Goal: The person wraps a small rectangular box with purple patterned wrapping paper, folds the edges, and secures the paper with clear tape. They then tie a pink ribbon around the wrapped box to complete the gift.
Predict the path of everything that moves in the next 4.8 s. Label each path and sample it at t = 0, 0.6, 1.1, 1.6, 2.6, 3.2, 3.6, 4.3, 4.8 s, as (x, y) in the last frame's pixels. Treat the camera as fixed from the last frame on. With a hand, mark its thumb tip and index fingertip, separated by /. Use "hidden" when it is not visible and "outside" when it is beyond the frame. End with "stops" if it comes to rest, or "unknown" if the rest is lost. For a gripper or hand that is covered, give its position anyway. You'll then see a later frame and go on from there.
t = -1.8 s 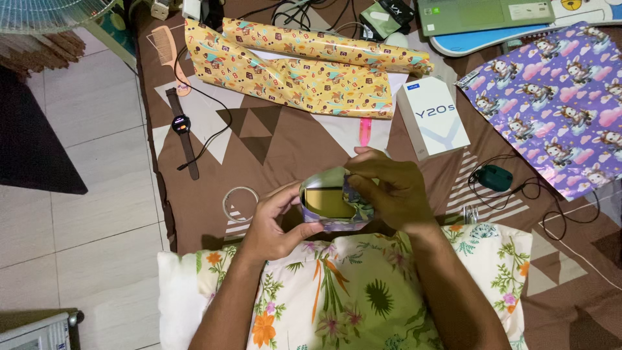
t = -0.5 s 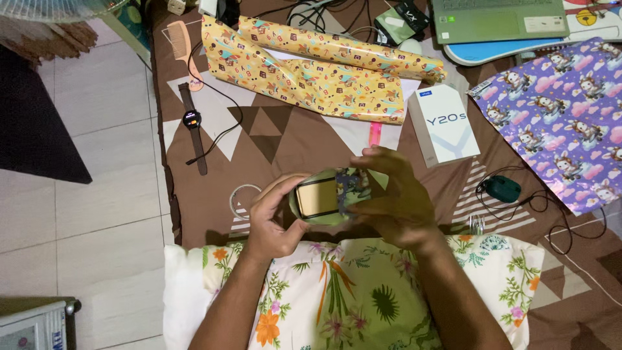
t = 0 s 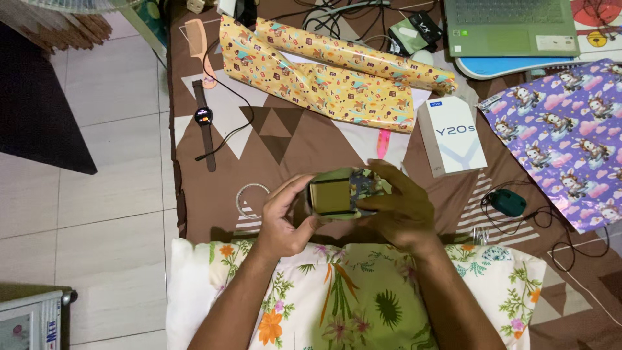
small box wrapped in purple paper: (346, 193) (350, 197) (352, 194) (355, 193) (348, 194) (334, 184) (336, 188) (339, 195) (334, 204)
left hand: (312, 217)/(316, 181) (317, 212)/(323, 198) (315, 218)/(331, 198) (317, 212)/(330, 192) (321, 220)/(332, 213) (320, 199)/(322, 197) (323, 201)/(324, 193) (321, 197)/(327, 190) (322, 203)/(326, 183)
right hand: (358, 225)/(361, 201) (362, 222)/(369, 205) (369, 218)/(370, 204) (362, 228)/(374, 204) (365, 217)/(364, 206) (350, 209)/(354, 198) (352, 201)/(359, 189) (338, 226)/(341, 199) (340, 227)/(343, 198)

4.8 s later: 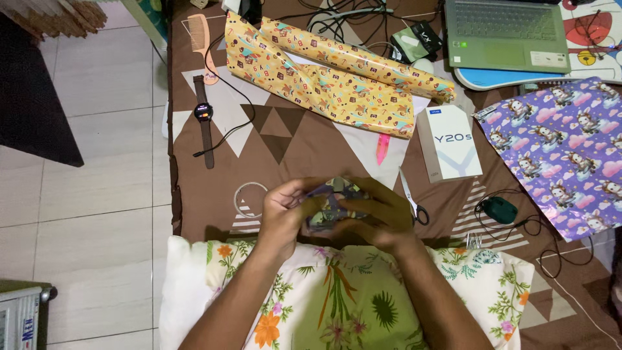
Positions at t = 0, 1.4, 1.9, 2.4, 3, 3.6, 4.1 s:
small box wrapped in purple paper: (333, 204) (338, 207) (340, 214) (341, 204) (343, 196) (339, 187) (330, 177)
left hand: (321, 203)/(326, 183) (334, 222)/(338, 200) (337, 225)/(337, 211) (333, 219)/(334, 210) (330, 217)/(342, 204) (330, 209)/(343, 196) (309, 175)/(305, 156)
right hand: (339, 227)/(344, 199) (362, 192)/(357, 184) (365, 209)/(360, 203) (352, 219)/(351, 199) (351, 216)/(350, 202) (352, 206)/(359, 164) (403, 166)/(406, 143)

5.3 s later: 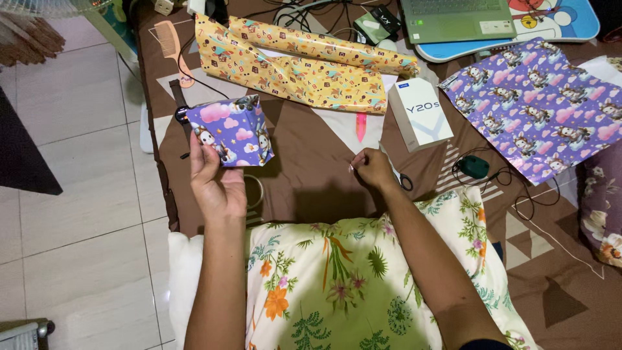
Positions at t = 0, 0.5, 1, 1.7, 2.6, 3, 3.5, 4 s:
small box wrapped in purple paper: (231, 131) (237, 136) (226, 139) (283, 147) (326, 168) stops
roll of clear tape: (251, 192) (251, 192) (251, 192) (373, 110) (392, 139) (363, 145) (352, 165) (364, 117)
left hand: (209, 146)/(195, 126) (214, 147)/(202, 126) (200, 151)/(189, 130) (276, 163)/(283, 147) (330, 174)/(318, 138) (339, 175)/(311, 133) (349, 183)/(344, 142) (368, 159)/(348, 93)
right hand: (356, 162)/(356, 164) (358, 168)/(356, 165) (310, 191)/(305, 183) (372, 127)/(368, 127) (385, 160)/(374, 154) (363, 165)/(353, 160) (350, 178)/(341, 172) (370, 125)/(358, 122)

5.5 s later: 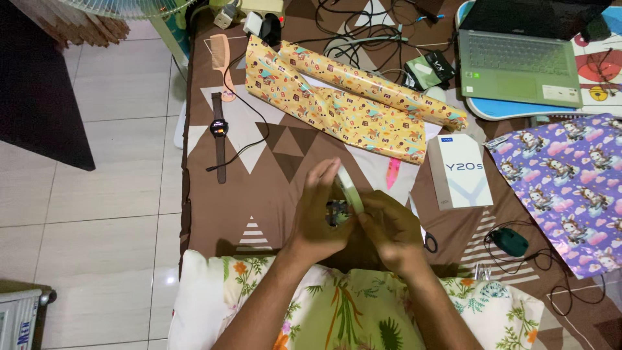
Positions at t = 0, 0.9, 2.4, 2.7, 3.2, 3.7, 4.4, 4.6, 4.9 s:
roll of clear tape: (349, 190) (360, 191) (339, 189) (337, 190) (345, 190) (350, 194) (345, 205) (343, 210) (343, 213)
left hand: (352, 214)/(336, 160) (351, 218)/(366, 201) (305, 178)/(329, 173) (301, 176)/(338, 175) (338, 200)/(338, 186) (319, 196)/(330, 192) (333, 207)/(341, 205) (330, 209)/(337, 209) (328, 212)/(334, 211)
right hand: (362, 218)/(354, 201) (370, 219)/(356, 219) (352, 204)/(358, 182) (359, 199)/(366, 181) (365, 199)/(367, 186) (369, 200)/(381, 193) (356, 210)/(363, 206) (355, 214)/(362, 210) (353, 219)/(364, 216)

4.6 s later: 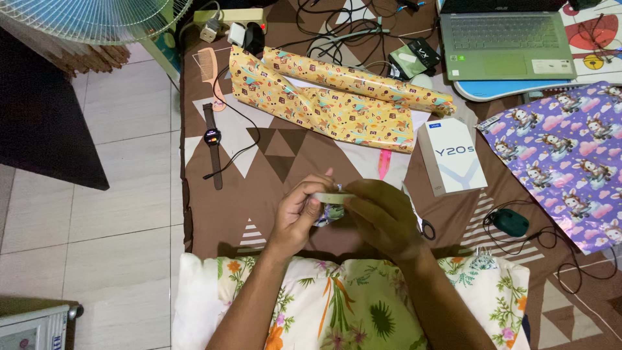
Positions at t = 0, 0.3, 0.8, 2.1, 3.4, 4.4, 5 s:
roll of clear tape: (333, 198) (333, 201) (330, 203) (311, 189) (324, 188) (314, 211) (316, 207)
left hand: (320, 199)/(330, 199) (317, 202)/(327, 200) (315, 199)/(327, 201) (287, 177)/(298, 168) (317, 197)/(322, 167) (325, 235)/(335, 198) (320, 214)/(322, 174)
right hand: (346, 202)/(350, 197) (344, 207)/(352, 203) (340, 215)/(350, 207) (332, 209)/(340, 200) (324, 218)/(334, 202) (330, 231)/(323, 219) (344, 213)/(328, 204)

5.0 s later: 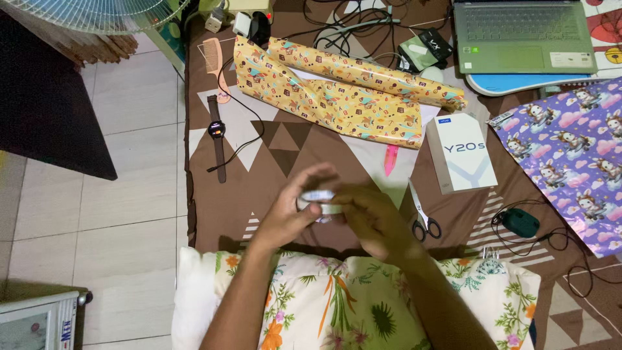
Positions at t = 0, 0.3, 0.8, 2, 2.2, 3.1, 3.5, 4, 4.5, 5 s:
roll of clear tape: (320, 202) (337, 190) (331, 190) (332, 194) (330, 194) (330, 197) (323, 192) (328, 194) (331, 198) (331, 199)
left hand: (324, 210)/(327, 169) (352, 221)/(327, 162) (332, 208)/(337, 177) (329, 211)/(341, 184) (330, 206)/(337, 179) (331, 217)/(335, 179) (334, 211)/(331, 171) (329, 213)/(335, 176) (340, 220)/(337, 173) (349, 227)/(337, 168)
right hand: (348, 209)/(332, 200) (353, 195)/(339, 191) (352, 201)/(339, 210) (355, 210)/(337, 205) (354, 209)/(338, 193) (349, 196)/(349, 198) (344, 203)/(347, 190) (350, 203)/(349, 198) (349, 203)/(352, 200) (355, 205)/(357, 180)

